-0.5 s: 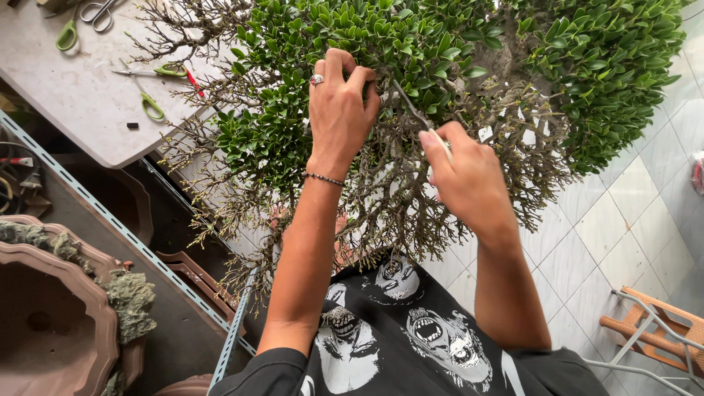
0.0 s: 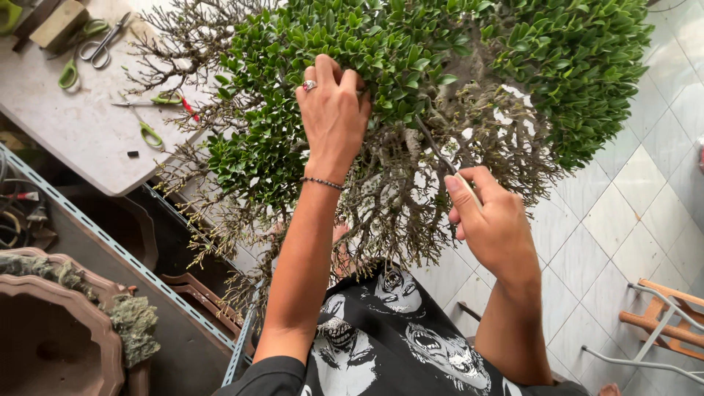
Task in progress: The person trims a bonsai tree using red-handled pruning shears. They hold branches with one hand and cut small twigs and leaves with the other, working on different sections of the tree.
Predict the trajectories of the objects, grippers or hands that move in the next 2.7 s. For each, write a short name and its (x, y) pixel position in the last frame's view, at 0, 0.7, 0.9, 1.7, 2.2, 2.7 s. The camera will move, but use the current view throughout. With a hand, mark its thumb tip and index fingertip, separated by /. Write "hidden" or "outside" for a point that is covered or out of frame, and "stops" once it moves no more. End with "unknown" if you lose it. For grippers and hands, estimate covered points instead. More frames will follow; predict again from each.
red and white handled pruning shears: (454, 173) (467, 189) (470, 193) (399, 179) (369, 165) (364, 160)
left hand: (367, 95)/(349, 88) (332, 99)/(334, 102) (278, 153)/(276, 148) (267, 298)/(257, 282) (316, 161)/(310, 145) (333, 113)/(330, 102)
right hand: (450, 179)/(448, 183) (468, 195)/(462, 194) (488, 192)/(461, 185) (418, 181)/(375, 197) (386, 161)/(346, 173) (379, 157)/(345, 168)

